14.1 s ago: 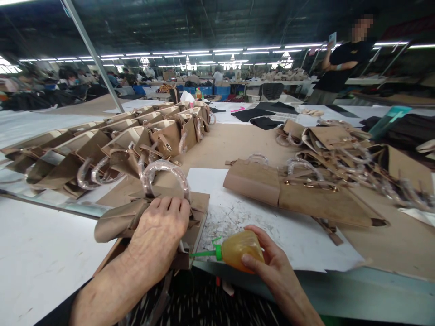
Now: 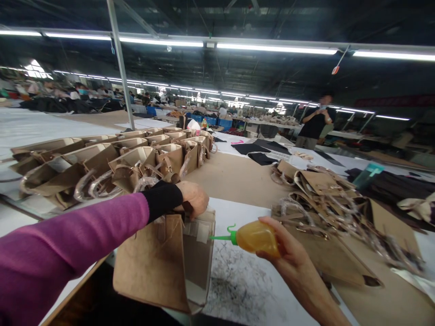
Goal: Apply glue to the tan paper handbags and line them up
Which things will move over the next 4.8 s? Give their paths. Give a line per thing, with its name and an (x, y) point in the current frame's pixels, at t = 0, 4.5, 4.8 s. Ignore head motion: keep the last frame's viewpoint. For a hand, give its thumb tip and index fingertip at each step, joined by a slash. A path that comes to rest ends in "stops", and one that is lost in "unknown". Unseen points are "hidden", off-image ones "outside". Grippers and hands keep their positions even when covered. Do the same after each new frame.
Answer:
yellow glue bottle with green nozzle: (256, 239) (243, 251) (242, 256)
right hand: (259, 246)/(259, 223) (245, 253)/(247, 238) (244, 257)/(245, 243)

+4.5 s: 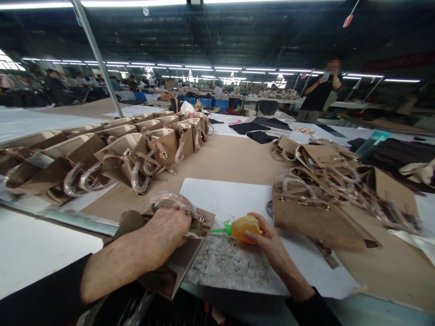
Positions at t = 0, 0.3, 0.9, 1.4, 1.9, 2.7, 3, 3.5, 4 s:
yellow glue bottle with green nozzle: (245, 229) (243, 234) (243, 238) (237, 252) (231, 269) (231, 275) (236, 280) (233, 292) (231, 297)
right hand: (246, 231)/(248, 216) (245, 235)/(247, 221) (245, 240)/(247, 225) (240, 256)/(241, 234) (235, 278)/(235, 248) (233, 288)/(238, 252) (240, 282)/(240, 259) (238, 287)/(236, 272) (233, 292)/(235, 272)

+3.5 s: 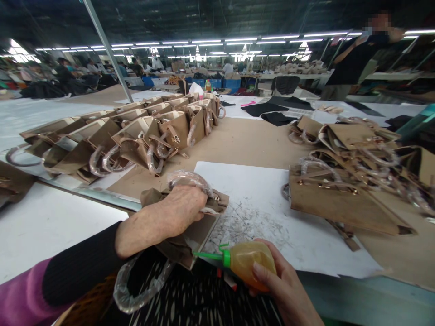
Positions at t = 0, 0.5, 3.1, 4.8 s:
yellow glue bottle with green nozzle: (250, 263) (248, 267) (344, 228) (297, 156)
tan handbag with wrapped handles: (186, 225) (186, 224) (153, 232) hidden
left hand: (197, 211)/(198, 209) (198, 211)/(200, 208) (118, 233)/(120, 215) unknown
right hand: (255, 259)/(252, 246) (251, 263)/(250, 247) (350, 240)/(335, 219) (307, 153)/(285, 156)

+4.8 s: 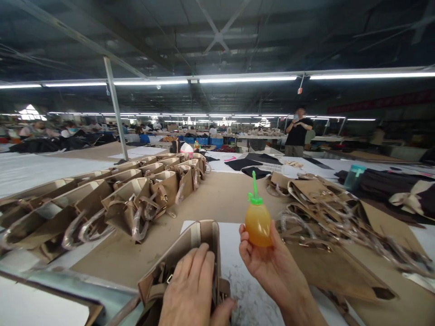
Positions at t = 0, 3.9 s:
yellow glue bottle with green nozzle: (258, 223) (278, 252)
right hand: (264, 221)/(251, 223) (279, 263)/(284, 235)

